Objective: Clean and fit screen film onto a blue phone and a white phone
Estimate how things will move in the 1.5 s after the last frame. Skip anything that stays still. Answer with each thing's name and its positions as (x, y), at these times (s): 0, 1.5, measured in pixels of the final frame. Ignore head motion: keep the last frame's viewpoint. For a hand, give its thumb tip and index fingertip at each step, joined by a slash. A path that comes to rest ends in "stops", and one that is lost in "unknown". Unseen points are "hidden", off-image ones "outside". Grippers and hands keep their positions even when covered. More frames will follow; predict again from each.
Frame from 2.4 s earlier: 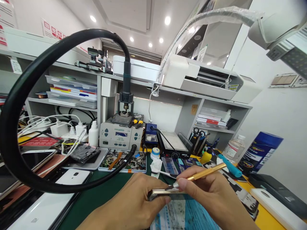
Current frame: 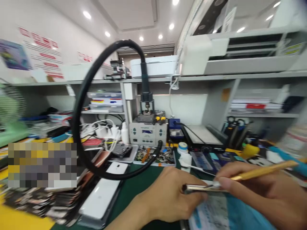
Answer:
gold-handled craft knife: (252, 174) (263, 193)
white phone with gold frame: (203, 188) (216, 209)
left hand: (205, 197)/(205, 209) (203, 212)/(220, 216)
right hand: (217, 181)/(218, 182) (225, 196)/(227, 204)

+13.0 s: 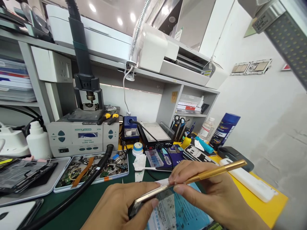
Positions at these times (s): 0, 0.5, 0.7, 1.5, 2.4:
gold-handled craft knife: (209, 174) (212, 177) (211, 179) (208, 177) (204, 167)
left hand: (157, 199)/(170, 191) (157, 198)/(169, 196) (158, 199)/(171, 196) (159, 198)/(172, 193) (158, 199)/(168, 205)
right hand: (176, 187)/(176, 186) (177, 190)/(177, 186) (177, 191)/(176, 189) (176, 188)/(175, 188) (176, 179)/(176, 181)

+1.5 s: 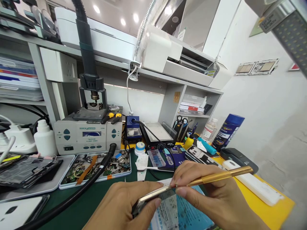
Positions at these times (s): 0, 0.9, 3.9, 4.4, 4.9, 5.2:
gold-handled craft knife: (212, 178) (208, 168) (203, 168) (202, 167) (199, 165) (199, 166)
left hand: (162, 198)/(175, 193) (162, 198)/(170, 205) unknown
right hand: (179, 188)/(178, 188) (180, 179)/(179, 181) (178, 181)/(179, 185) (179, 181)/(179, 184) (178, 179)/(178, 178) (177, 182)/(177, 182)

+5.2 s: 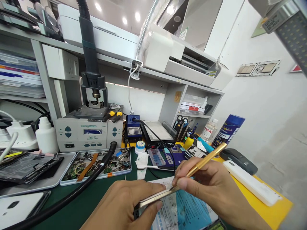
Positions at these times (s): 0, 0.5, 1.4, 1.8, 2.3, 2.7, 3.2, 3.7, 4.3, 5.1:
gold-handled craft knife: (200, 165) (199, 166) (198, 157) (197, 158) (202, 168) (201, 168) (202, 168) (203, 165) (207, 169) (206, 168)
left hand: (164, 197)/(169, 213) (164, 199)/(169, 216) (160, 198)/(167, 207) (161, 198)/(169, 206) (163, 196)/(169, 210) (163, 197)/(173, 207) (163, 197)/(172, 208) (165, 197)/(173, 205) (165, 195)/(173, 192) (164, 198)/(172, 193)
right hand: (177, 180)/(177, 181) (176, 182)/(176, 182) (180, 165)/(182, 166) (180, 166)/(182, 167) (177, 181)/(177, 182) (177, 184)/(177, 184) (177, 181)/(178, 184) (179, 175)/(181, 180) (178, 180)/(178, 183) (179, 176)/(179, 182)

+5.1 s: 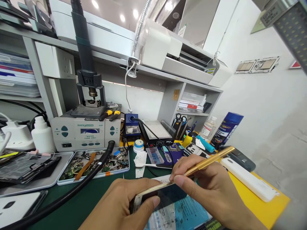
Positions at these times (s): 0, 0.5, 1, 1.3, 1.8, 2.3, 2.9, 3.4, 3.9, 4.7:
left hand: (160, 195)/(169, 191) (160, 197)/(171, 192) (155, 196)/(169, 190) (158, 196)/(169, 190) (159, 196)/(170, 189) (158, 197)/(170, 193) (157, 198)/(170, 195) (154, 197)/(168, 187) (154, 197)/(163, 205) (153, 198)/(162, 211)

